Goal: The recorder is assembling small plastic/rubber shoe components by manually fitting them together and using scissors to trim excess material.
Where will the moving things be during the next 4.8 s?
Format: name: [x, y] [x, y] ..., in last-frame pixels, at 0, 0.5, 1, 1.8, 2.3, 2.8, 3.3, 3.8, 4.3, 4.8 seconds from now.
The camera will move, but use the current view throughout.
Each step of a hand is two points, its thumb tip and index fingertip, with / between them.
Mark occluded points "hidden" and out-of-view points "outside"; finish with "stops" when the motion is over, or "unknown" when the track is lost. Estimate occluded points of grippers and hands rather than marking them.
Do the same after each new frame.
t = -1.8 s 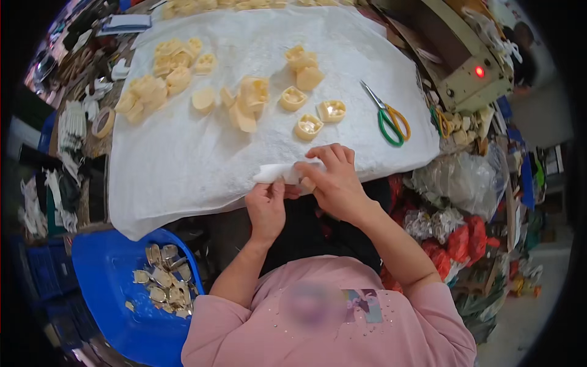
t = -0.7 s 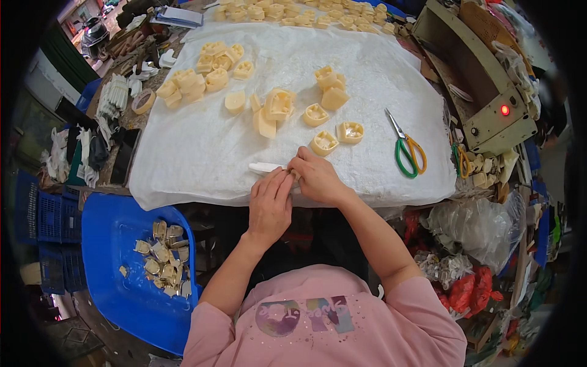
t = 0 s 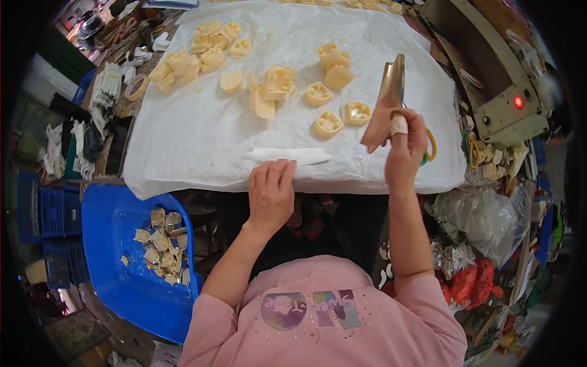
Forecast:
white and gold covering strip: [385, 103] [281, 183] [299, 166] [294, 165] [289, 174] [290, 177] [292, 179] [299, 182] [311, 181] [309, 195]
cream plastic shoe heel: [356, 113] [356, 113] [354, 114] [392, 145] [330, 185] [327, 187] [319, 185] [319, 181] [323, 185] [324, 195]
left hand: [285, 186]/[293, 163] [294, 181]/[306, 167] [280, 160]/[300, 148] [280, 163]/[294, 149] [291, 173]/[312, 157] [293, 176]/[314, 161] [290, 182]/[307, 167] [290, 186]/[297, 179] [304, 195]/[306, 180] [308, 198]/[309, 182]
right hand: [386, 122]/[386, 116] [309, 198]/[310, 187] [365, 124]/[357, 100] [391, 155]/[401, 133] [338, 186]/[342, 175] [335, 189]/[338, 177] [326, 193]/[324, 178] [330, 202]/[320, 185] [326, 205]/[322, 193] [328, 211]/[322, 190]

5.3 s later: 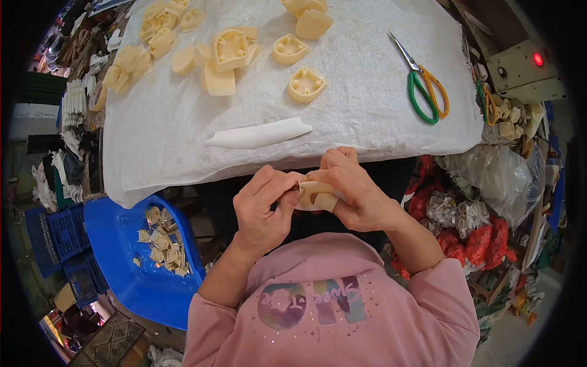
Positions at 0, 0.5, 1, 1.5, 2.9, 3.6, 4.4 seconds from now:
white and gold covering strip: [299, 185] [299, 179] [299, 173] [303, 144] [317, 167] [315, 180] [315, 183]
cream plastic shoe heel: [312, 195] [312, 207] [308, 183] [288, 169] [309, 186] [307, 192] [306, 194]
left hand: [309, 188]/[301, 179] [308, 186]/[299, 195] [308, 191]/[302, 186] [282, 185]/[279, 189] [308, 204]/[309, 203] [301, 213]/[300, 213] [296, 212]/[304, 212]
right hand: [325, 197]/[308, 184] [332, 206]/[310, 196] [323, 193]/[307, 185] [329, 210]/[325, 173] [335, 168]/[324, 169] [334, 179]/[326, 181] [331, 177]/[323, 184]

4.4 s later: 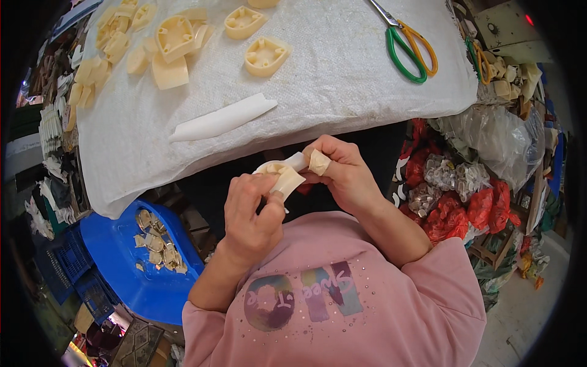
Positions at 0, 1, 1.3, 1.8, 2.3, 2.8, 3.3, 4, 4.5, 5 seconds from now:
white and gold covering strip: [290, 162] [295, 165] [283, 155] [299, 151] [300, 151] [311, 160] [300, 181] [294, 171] [277, 163] [266, 156]
cream plastic shoe heel: [281, 177] [293, 182] [289, 170] [290, 169] [297, 170] [295, 167] [297, 170] [294, 159] [297, 157] [281, 179]
left hand: [274, 198]/[279, 198] [284, 192]/[280, 199] [279, 182]/[277, 186] [286, 163]/[275, 157] [291, 166]/[279, 164] [281, 161]/[271, 154] [294, 176]/[282, 167] [300, 177]/[287, 172] [277, 196]/[263, 159] [269, 170]/[277, 132]
right hand: [307, 154]/[299, 162] [301, 184]/[280, 145] [292, 164]/[274, 137] [299, 151]/[295, 141] [303, 155]/[301, 149] [342, 123]/[322, 113] [309, 159]/[290, 130] [306, 159]/[290, 120] [304, 179]/[302, 110] [287, 191]/[283, 137]

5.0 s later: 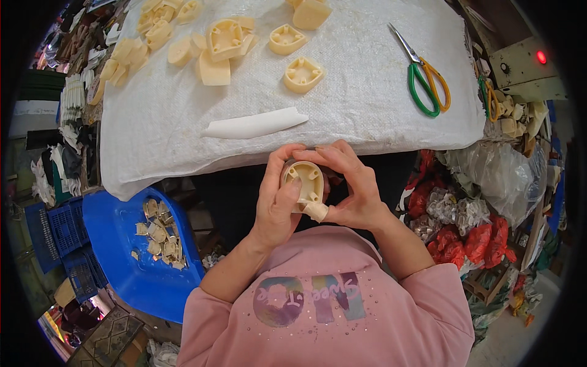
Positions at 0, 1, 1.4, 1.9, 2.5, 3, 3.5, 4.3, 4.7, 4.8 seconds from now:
white and gold covering strip: [293, 164] [304, 172] [312, 181] [313, 171] [307, 159] [297, 145] [301, 156] [293, 146] [316, 192] [305, 198]
cream plastic shoe heel: [304, 186] [304, 197] [319, 202] [313, 192] [308, 181] [306, 171] [306, 183] [299, 171] [314, 174] [308, 175]
left hand: [295, 176]/[304, 145] [249, 167]/[302, 142] [282, 166]/[309, 134] [299, 166]/[300, 138] [282, 161]/[300, 148] [293, 179]/[301, 135] [275, 172]/[300, 147] [249, 158]/[287, 128] [327, 200]/[307, 151] [323, 198]/[302, 150]
right hand: [306, 199]/[314, 149] [324, 162]/[311, 140] [314, 165]/[310, 173] [316, 179]/[300, 165] [326, 177]/[309, 146] [338, 155]/[306, 141] [325, 163]/[309, 150] [344, 153]/[335, 133] [331, 172]/[326, 150] [335, 161]/[325, 151]

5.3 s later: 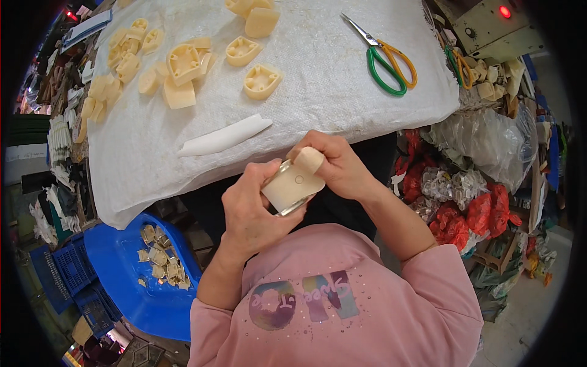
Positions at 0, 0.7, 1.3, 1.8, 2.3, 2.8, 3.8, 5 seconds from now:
white and gold covering strip: [293, 207] [299, 186] [291, 170] [289, 171] [326, 194] [284, 143] [333, 107] [330, 107]
cream plastic shoe heel: [293, 186] [290, 172] [281, 166] [307, 174] [308, 189] [275, 152] [329, 118] [325, 119]
green and yellow scissors: [379, 51] [379, 51] [379, 51] [379, 51] [379, 51] [379, 51] [381, 163] [383, 166]
left hand: [303, 197]/[281, 163] [301, 177]/[276, 153] [289, 175]/[274, 150] [286, 197]/[277, 180] [296, 198]/[294, 201] [274, 173]/[273, 171] [318, 136]/[327, 126] [315, 137]/[322, 127]
right hand: [296, 161]/[293, 161] [306, 154]/[290, 139] [306, 157]/[291, 132] [308, 141]/[295, 149] [295, 158]/[283, 171] [387, 93]/[388, 80] [367, 180]/[361, 160] [368, 169]/[362, 185]

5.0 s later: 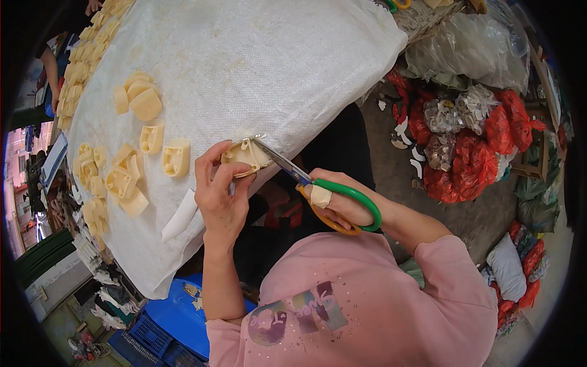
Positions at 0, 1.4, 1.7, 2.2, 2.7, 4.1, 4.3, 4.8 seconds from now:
white and gold covering strip: [245, 140] [235, 144] [233, 142] [235, 141] [239, 141] hidden hidden hidden
white and gold covering strip: [181, 216] [181, 216] [181, 216] [181, 216] [181, 216] [178, 222] [175, 244] [170, 236]
green and yellow scissors: [315, 186] [297, 97] [295, 99] [313, 130] [325, 118] [297, 40] stops
left hand: [248, 177]/[243, 169] [249, 176]/[245, 170] [247, 175]/[242, 170] [249, 174]/[244, 169] [250, 174]/[243, 166] [207, 257]/[203, 250] [192, 245]/[204, 224] [172, 238]/[177, 212]
right hand: [308, 189]/[317, 201] [285, 113]/[272, 73] [273, 119]/[265, 75] [296, 142]/[283, 98] [310, 121]/[299, 74] [205, 201]/[189, 201] [205, 219]/[186, 220] [218, 130]/[176, 136]

